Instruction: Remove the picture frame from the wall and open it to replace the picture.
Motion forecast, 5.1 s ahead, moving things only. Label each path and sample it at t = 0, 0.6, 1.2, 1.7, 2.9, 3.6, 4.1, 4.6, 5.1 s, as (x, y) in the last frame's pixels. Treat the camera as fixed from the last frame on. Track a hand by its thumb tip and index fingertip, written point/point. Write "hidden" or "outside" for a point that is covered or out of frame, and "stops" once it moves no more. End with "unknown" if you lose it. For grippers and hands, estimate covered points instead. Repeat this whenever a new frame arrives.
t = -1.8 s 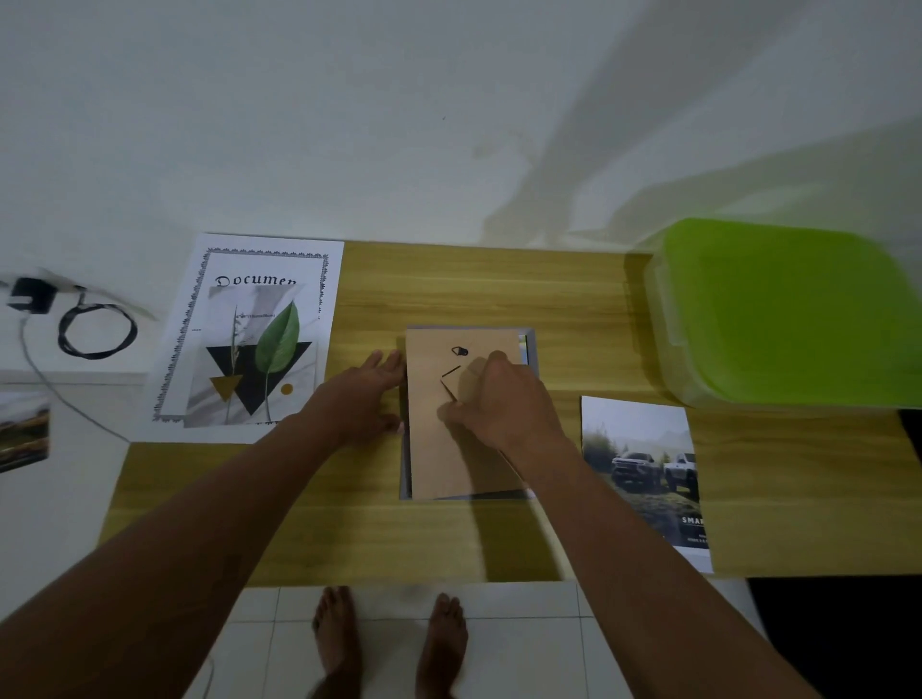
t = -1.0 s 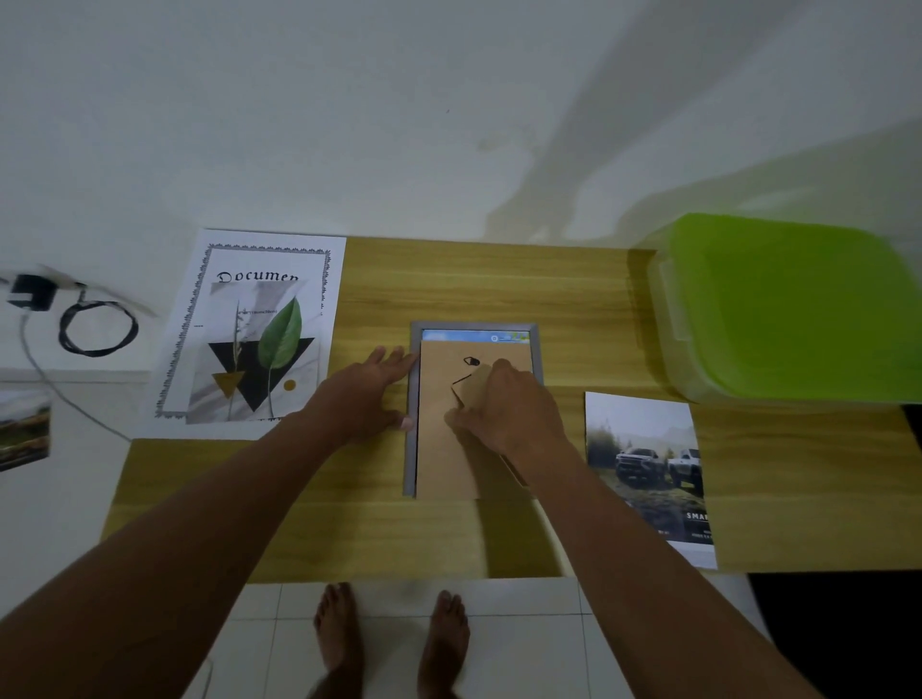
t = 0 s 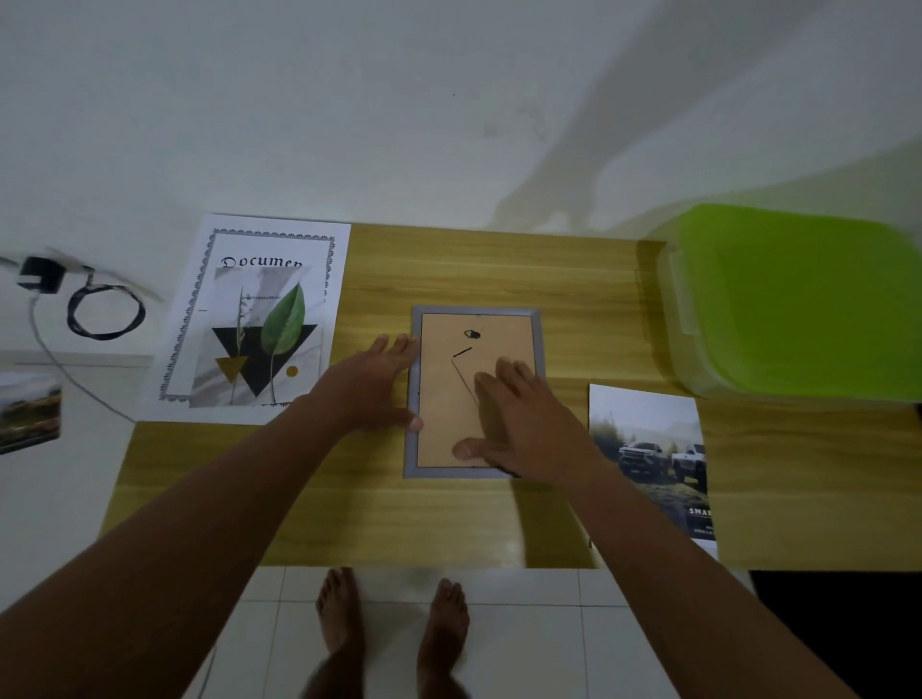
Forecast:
right hand: (459, 449)/(482, 368) (468, 465)/(477, 376) (468, 459)/(477, 377) (425, 387)/(469, 343) (472, 364)/(481, 315) (477, 361)/(478, 316) (501, 400)/(534, 367) (503, 419)/(538, 389) (508, 421)/(535, 395)

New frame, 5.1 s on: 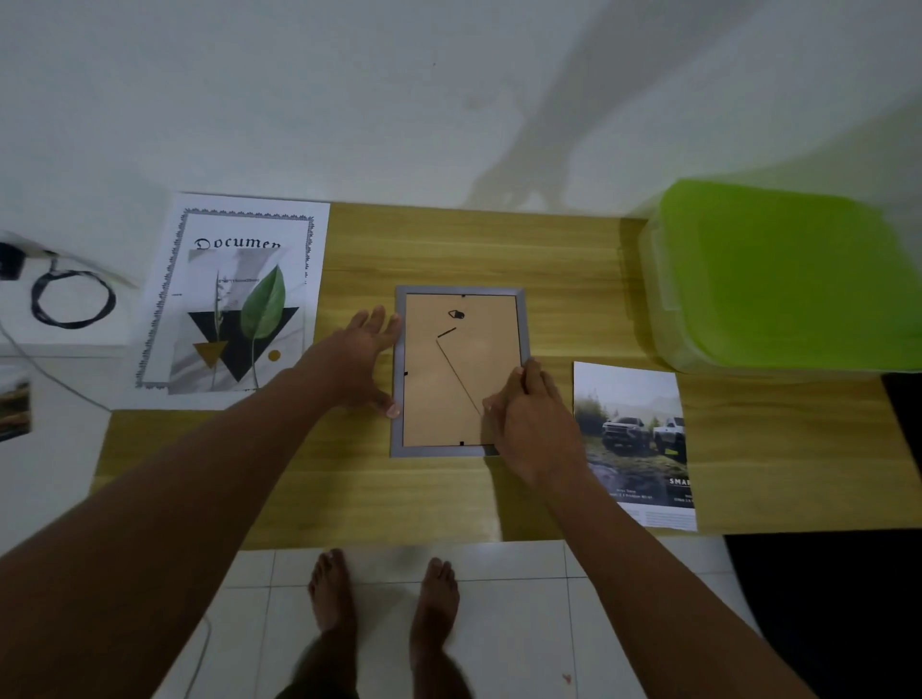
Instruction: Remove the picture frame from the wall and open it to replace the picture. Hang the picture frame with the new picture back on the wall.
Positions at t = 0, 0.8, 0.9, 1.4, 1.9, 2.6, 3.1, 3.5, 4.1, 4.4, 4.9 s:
small gray picture frame: (461, 370) (467, 365) (473, 359) (471, 279) (539, 258) outside hidden hidden hidden hidden hidden
small brown backing board with stand: (461, 370) (467, 365) (473, 359) (473, 279) hidden hidden hidden hidden hidden hidden hidden
left hand: (397, 413)/(396, 309) (406, 387)/(410, 330) (409, 382)/(401, 319) (426, 353)/(389, 231) (538, 438)/(550, 274) outside unknown
right hand: (495, 400)/(521, 373) (506, 388)/(535, 342) (512, 377)/(544, 324) (520, 301)/(551, 256) (530, 185)/(581, 70) unknown

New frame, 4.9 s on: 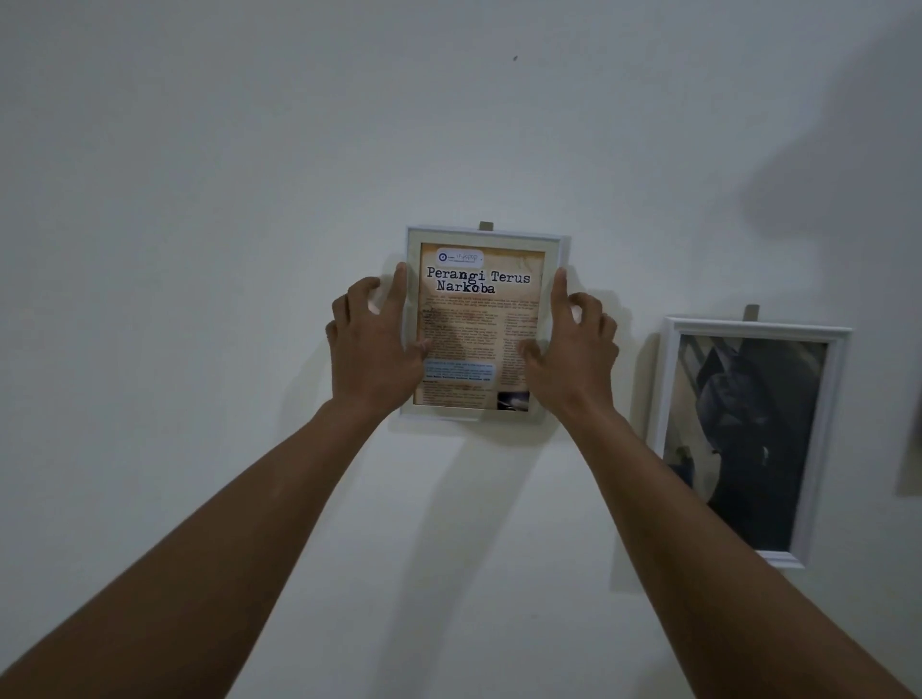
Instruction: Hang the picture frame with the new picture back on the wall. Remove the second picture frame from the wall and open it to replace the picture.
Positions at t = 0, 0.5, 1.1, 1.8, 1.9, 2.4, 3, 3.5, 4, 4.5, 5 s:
large white picture frame: (742, 440) (742, 440) (742, 440) (742, 440) (742, 440) (742, 440) (742, 440) (742, 438) (761, 442) (768, 691) outside
Hilux car poster: (742, 440) (742, 440) (742, 440) (742, 440) (742, 440) (742, 440) (742, 440) (741, 438) (756, 442) (760, 686) outside
left hand: (428, 338)/(396, 262) (428, 341)/(394, 261) (431, 338)/(395, 270) (422, 334)/(393, 266) (424, 336)/(391, 267) (427, 331)/(390, 264) (624, 388)/(615, 343) (672, 448)/(662, 397) (674, 445)/(666, 373) (656, 674)/(631, 614) outside
right hand: (524, 337)/(568, 267) (529, 346)/(568, 283) (525, 350)/(566, 289) (517, 359)/(564, 295) (516, 359)/(565, 294) (516, 356)/(568, 291) (706, 385)/(731, 331) (800, 459)/(842, 402) (842, 463)/(874, 392) outside/(897, 612) outside

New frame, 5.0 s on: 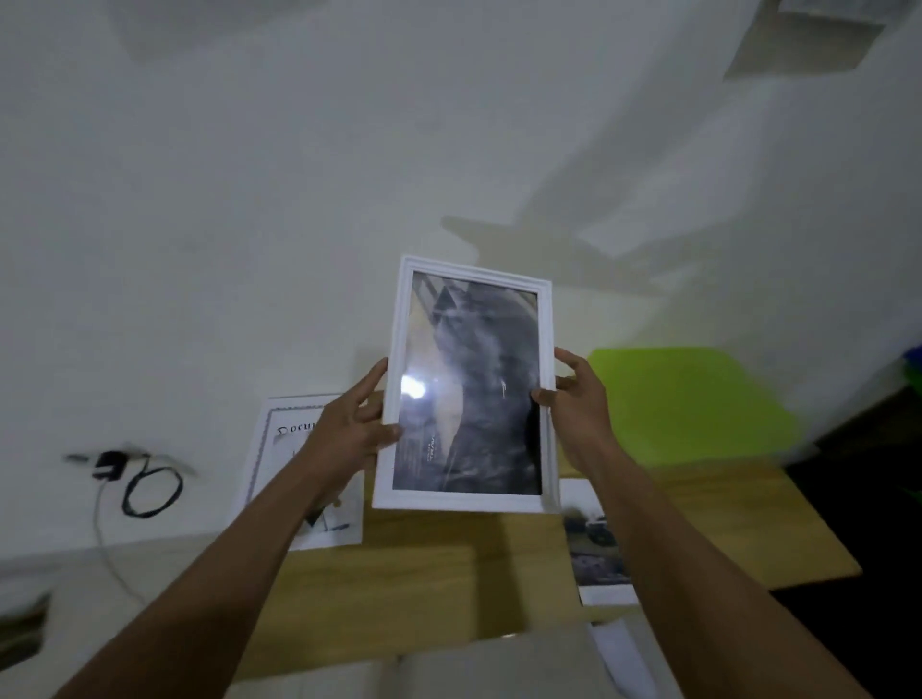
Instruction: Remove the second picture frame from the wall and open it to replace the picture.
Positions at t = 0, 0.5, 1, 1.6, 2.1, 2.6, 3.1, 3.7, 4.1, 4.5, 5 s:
large white picture frame: (470, 385) (470, 442) (484, 441) (458, 480) (462, 487) (466, 479) stops
large brown backing board with sticker: hidden hidden (484, 441) (458, 480) (462, 488) (465, 480) (465, 483) (467, 475) (470, 471) (467, 465) (472, 444)
Hilux car poster: (470, 385) (472, 445) hidden hidden hidden hidden hidden hidden hidden hidden hidden
left hand: (403, 432)/(392, 363) (450, 471)/(448, 412) (466, 447)/(442, 407) (430, 500)/(392, 461) (433, 503)/(402, 460) (409, 498)/(403, 439) (406, 499)/(403, 434) (427, 487)/(408, 444) (426, 480)/(415, 438) (423, 471)/(410, 418) (423, 452)/(404, 403)
right hand: (535, 397)/(550, 355) (463, 373)/(484, 343) (535, 393)/(525, 350) (491, 450)/(499, 420) (483, 472)/(505, 434) (473, 442)/(487, 414) (457, 413)/(455, 417) (460, 408)/(460, 409) (489, 428)/(508, 407) (499, 432)/(516, 415) (513, 433)/(526, 393)

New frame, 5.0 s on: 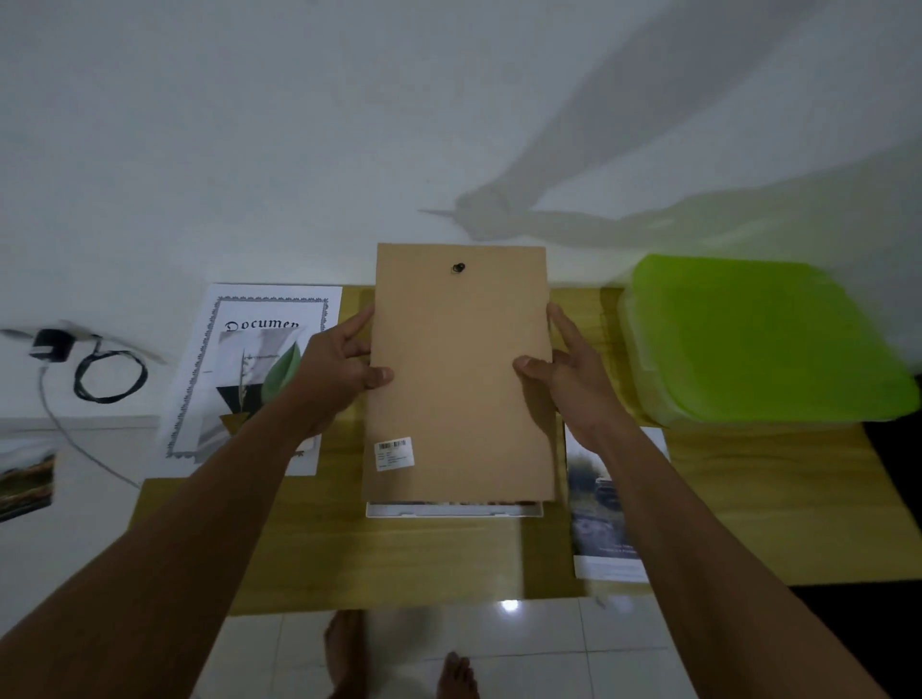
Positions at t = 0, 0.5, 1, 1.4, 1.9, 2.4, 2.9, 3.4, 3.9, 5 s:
large brown backing board with sticker: (461, 372) (516, 373) (722, 372) (735, 352) (739, 352) stops
left hand: (391, 379)/(372, 307) (436, 377)/(414, 284) (656, 384)/(618, 296) (692, 370)/(645, 300) (696, 359)/(649, 304) (599, 350)/(566, 318) (431, 452)/(417, 410) (414, 466)/(395, 404) (424, 461)/(388, 394) (389, 402)/(365, 368)
right hand: (519, 363)/(546, 308) (597, 373)/(629, 328) (794, 387)/(829, 345) (788, 363)/(809, 348) (803, 361)/(804, 362) (717, 321)/(717, 285) (502, 437)/(521, 385) (476, 451)/(499, 397) (482, 450)/(500, 395) (508, 403)/(517, 366)

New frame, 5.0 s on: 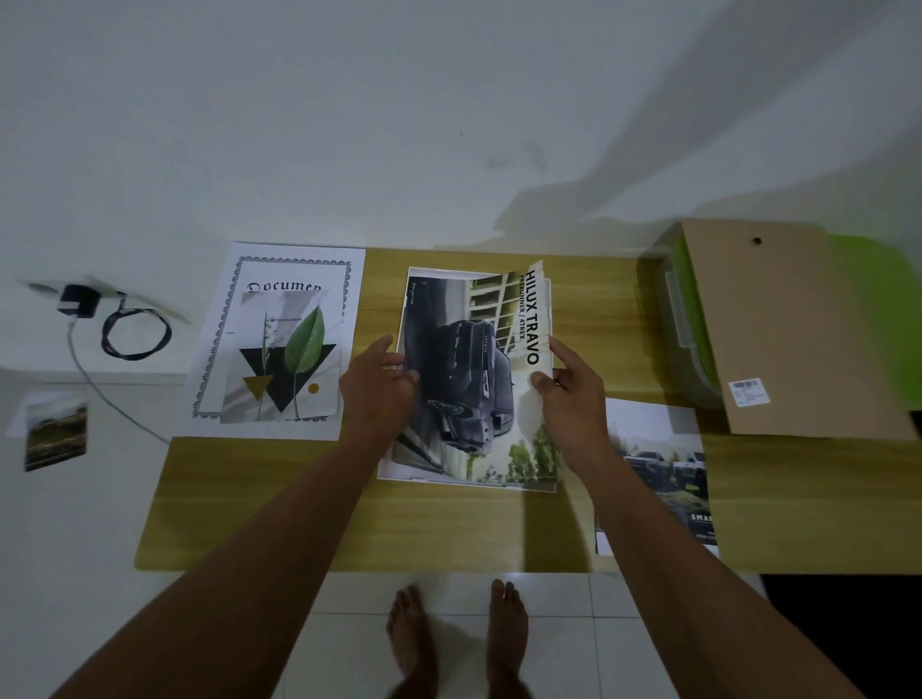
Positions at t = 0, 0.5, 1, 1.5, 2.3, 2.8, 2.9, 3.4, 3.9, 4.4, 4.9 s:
Hilux car poster: (474, 378) (477, 378) (468, 337) (510, 343) (593, 506) (670, 547) (672, 544) (674, 541) (675, 540) (677, 520) (677, 520)
left hand: (414, 371)/(389, 336) (405, 375)/(413, 353) (402, 327)/(408, 317) (456, 303)/(487, 298) (514, 502)/(496, 416) (608, 548)/(583, 474) (613, 547)/(584, 476) (640, 535)/(615, 472) (639, 531)/(617, 470) (568, 474)/(543, 439) (282, 396)/(274, 399)
right hand: (536, 377)/(546, 338) (545, 380)/(556, 347) (518, 331)/(550, 295) (509, 323)/(496, 285) (666, 520)/(688, 437) (736, 561)/(738, 509) (739, 557)/(734, 517) (707, 543)/(716, 491) (706, 540)/(721, 490) (656, 486)/(652, 451) (371, 387)/(380, 350)

